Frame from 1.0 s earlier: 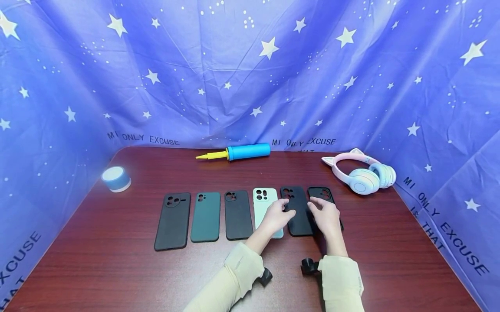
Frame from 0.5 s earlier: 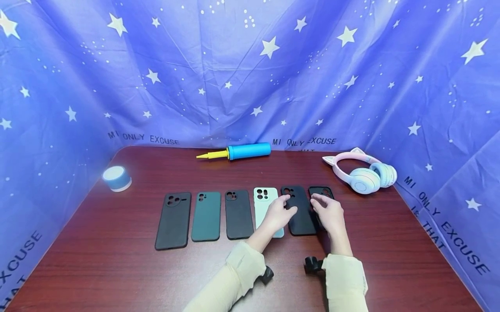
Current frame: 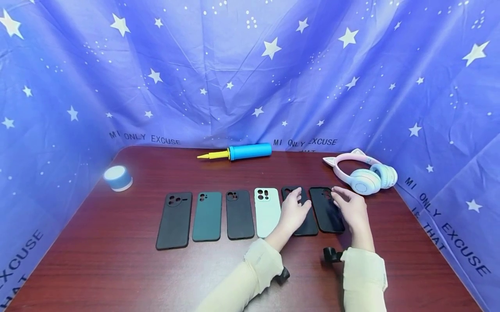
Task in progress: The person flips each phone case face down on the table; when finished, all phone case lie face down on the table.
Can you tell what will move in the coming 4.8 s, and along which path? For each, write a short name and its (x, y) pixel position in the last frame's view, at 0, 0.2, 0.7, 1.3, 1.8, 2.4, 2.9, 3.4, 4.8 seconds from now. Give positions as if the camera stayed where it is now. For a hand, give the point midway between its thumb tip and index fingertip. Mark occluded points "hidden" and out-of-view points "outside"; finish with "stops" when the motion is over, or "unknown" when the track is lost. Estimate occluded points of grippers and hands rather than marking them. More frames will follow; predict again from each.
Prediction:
left hand: (309, 194) (315, 198) (328, 209) (327, 209) (327, 210) (328, 211) (327, 210) (329, 208) (332, 212)
right hand: (337, 189) (342, 192) (342, 200) (342, 208) (344, 208) (345, 209) (343, 202) (337, 202) (343, 196)

